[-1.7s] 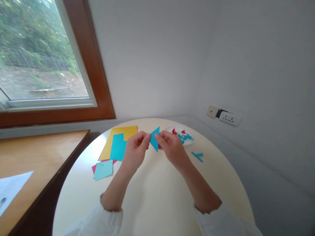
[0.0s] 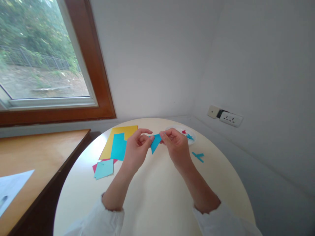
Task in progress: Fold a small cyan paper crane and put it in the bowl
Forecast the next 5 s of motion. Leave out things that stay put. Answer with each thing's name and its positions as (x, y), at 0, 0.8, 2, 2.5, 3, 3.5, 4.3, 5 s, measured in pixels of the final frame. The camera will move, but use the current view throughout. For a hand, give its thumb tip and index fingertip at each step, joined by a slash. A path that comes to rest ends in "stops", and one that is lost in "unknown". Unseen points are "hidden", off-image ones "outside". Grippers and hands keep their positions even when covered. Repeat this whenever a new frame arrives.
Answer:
small folded cyan paper: (156, 142) (156, 136) (156, 135) (158, 135) (160, 135) (161, 136) (164, 137) (164, 138)
left hand: (157, 135)/(153, 134) (154, 135)/(155, 134) (156, 137)/(155, 138) (156, 138)/(154, 136) (152, 138)/(152, 138) (153, 136)/(152, 138) (155, 136)/(153, 138) (156, 138)/(151, 141)
right hand: (160, 131)/(161, 137) (159, 135)/(160, 134) (156, 139)/(157, 137) (159, 138)/(156, 135) stops

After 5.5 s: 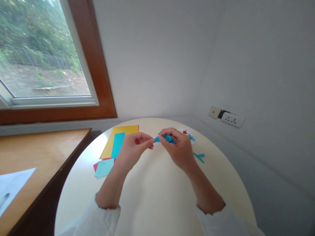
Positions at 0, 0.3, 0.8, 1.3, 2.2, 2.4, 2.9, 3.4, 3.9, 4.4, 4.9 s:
left hand: (158, 140)/(155, 143) (159, 141)/(154, 143) (158, 139)/(150, 137) (158, 139)/(152, 139) (160, 139)/(158, 146) (159, 140)/(157, 147) (156, 141)/(156, 145) (158, 137)/(156, 148) (158, 138)/(155, 145) (160, 138)/(156, 145) (157, 138)/(157, 144)

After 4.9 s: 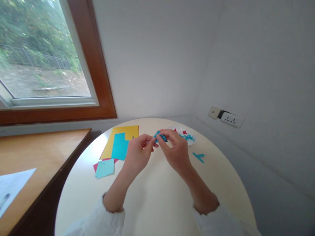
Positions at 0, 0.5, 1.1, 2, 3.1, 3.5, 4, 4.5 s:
small folded cyan paper: (160, 136) (157, 134) (152, 138) (148, 138) stops
left hand: (157, 138)/(157, 144) (154, 136)/(156, 140) (154, 139)/(153, 129) (154, 137)/(153, 138) (153, 135)/(149, 137) (152, 136)/(148, 138) (152, 137)/(149, 138) (152, 136)/(145, 138)

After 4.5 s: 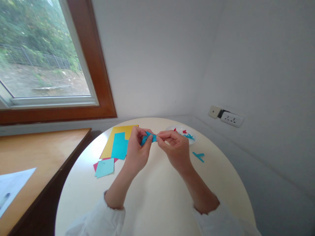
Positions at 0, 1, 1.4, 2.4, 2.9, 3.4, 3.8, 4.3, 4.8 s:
right hand: (157, 138)/(157, 138) (156, 136)/(158, 133) (158, 135)/(158, 130) (158, 136)/(160, 133) (157, 137)/(159, 133) (157, 135)/(159, 132) (159, 134)/(159, 131) stops

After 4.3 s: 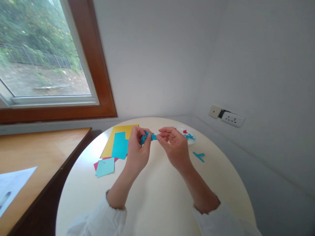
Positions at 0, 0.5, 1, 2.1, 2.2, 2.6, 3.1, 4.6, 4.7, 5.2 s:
small folded cyan paper: (148, 136) (148, 136) (151, 134) (154, 138) (155, 141) (158, 158) (157, 162) (155, 165) stops
left hand: (151, 134)/(144, 136) (153, 134)/(145, 137) (157, 136)/(151, 128) (155, 140)/(153, 136) (156, 143)/(153, 139) (160, 163)/(152, 158) (156, 167)/(150, 162) (156, 168)/(153, 162) stops
right hand: (157, 136)/(159, 132) (155, 137)/(157, 131) (159, 135)/(162, 130) (157, 141)/(156, 140) (159, 145)/(157, 143) (160, 161)/(157, 161) (159, 168)/(153, 166) (159, 167)/(159, 168) stops

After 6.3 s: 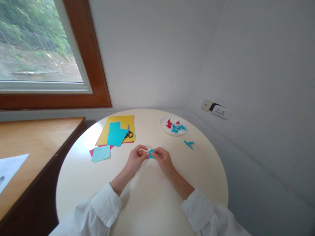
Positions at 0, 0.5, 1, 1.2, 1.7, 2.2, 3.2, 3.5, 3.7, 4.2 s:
left hand: (152, 153)/(147, 151) (152, 152)/(147, 151) (150, 151)/(146, 151) (150, 152)/(148, 153) (150, 152)/(147, 152) (148, 151)/(146, 151) (148, 152)/(148, 151) (148, 151)/(147, 153) (151, 153)/(150, 155) (107, 153)/(96, 146)
right hand: (151, 153)/(151, 155) (151, 152)/(153, 155) (152, 151)/(155, 152) (151, 152)/(154, 152) (150, 153)/(154, 152) (152, 151)/(154, 150) (156, 147)/(156, 148) (149, 155)/(154, 146) (149, 153)/(152, 149) (150, 153)/(152, 150)

